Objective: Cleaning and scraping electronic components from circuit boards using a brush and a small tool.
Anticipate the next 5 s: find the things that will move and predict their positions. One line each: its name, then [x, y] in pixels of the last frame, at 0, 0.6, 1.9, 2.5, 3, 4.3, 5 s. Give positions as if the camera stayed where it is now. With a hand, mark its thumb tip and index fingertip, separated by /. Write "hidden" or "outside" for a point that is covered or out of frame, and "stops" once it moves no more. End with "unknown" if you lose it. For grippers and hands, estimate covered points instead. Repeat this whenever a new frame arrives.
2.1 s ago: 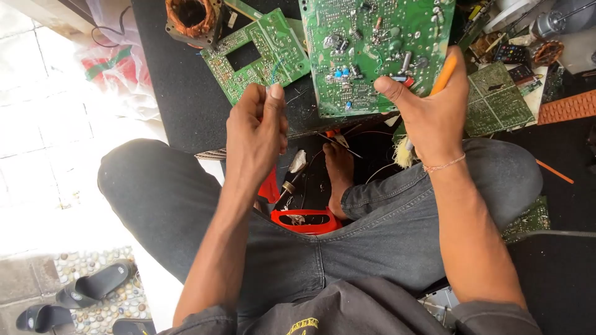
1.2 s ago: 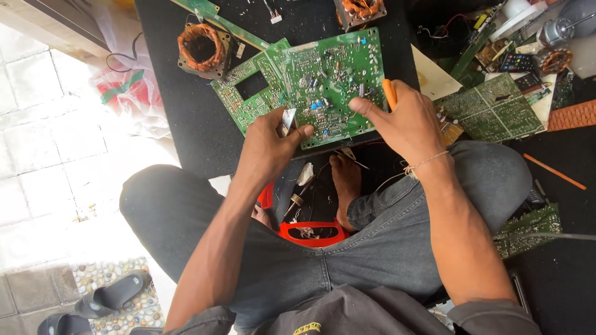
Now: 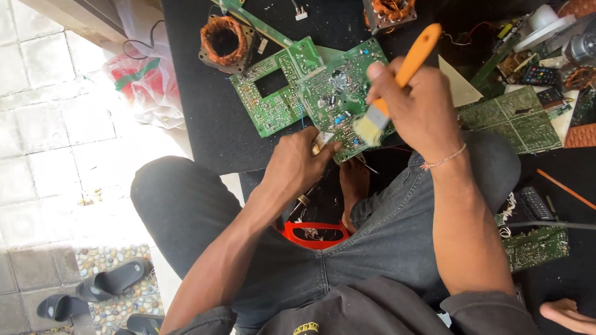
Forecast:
large green circuit board: [346, 98] [358, 98] [344, 108] [356, 116] [424, 18] [385, 35] [374, 43]
orange-handled paintbrush: [399, 84] [488, 34] [399, 67] [413, 75] [502, 37] [449, 35] [423, 74]
green circuit board with rectangular cutout: [276, 88] [276, 88] [276, 88] [276, 88] [276, 88] [289, 79] [354, 120]
red utility knife: [319, 147] [297, 180] [354, 251] [283, 104] [262, 103] [265, 79] [343, 214]
left hand: [338, 143]/[316, 156] [346, 145]/[317, 169] [353, 212]/[366, 237] [308, 70]/[287, 133] [291, 103]/[255, 114] [298, 92]/[258, 86] [380, 90]/[405, 129]
right hand: [370, 69]/[372, 98] [467, 19]/[450, 33] [368, 82]/[397, 88] [382, 89]/[408, 98] [480, 6]/[488, 26] [423, 32]/[435, 64] [432, 62]/[359, 69]

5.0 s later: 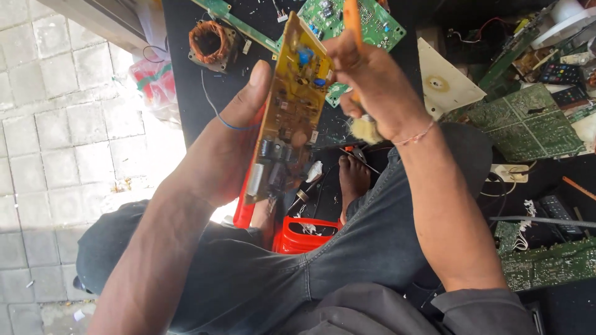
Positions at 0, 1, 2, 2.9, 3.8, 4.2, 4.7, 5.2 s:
orange-handled paintbrush: [358, 65] [318, 86] [346, 93] [300, 94] [315, 79] [313, 80] [297, 94] [300, 93]
green circuit board with rectangular cutout: [293, 107] [241, 79] [293, 108] [287, 116] [294, 111] [293, 111] [276, 122] [289, 125]
red utility knife: [250, 181] [235, 120] [260, 141] [253, 139] [246, 126] [246, 127] [246, 126] [254, 133]
left hand: [262, 70]/[323, 112] [268, 122]/[237, 102] [260, 140]/[249, 149] [265, 131]/[251, 142] [250, 124]/[235, 141] [248, 127]/[235, 139] [248, 126]/[232, 139] [256, 133]/[240, 145]
right hand: [345, 51]/[311, 63] [280, 88]/[297, 86] [317, 113]/[348, 120] [289, 108]/[297, 76] [299, 96]/[313, 73] [297, 97]/[308, 69] [285, 107]/[287, 87] [293, 107]/[296, 83]

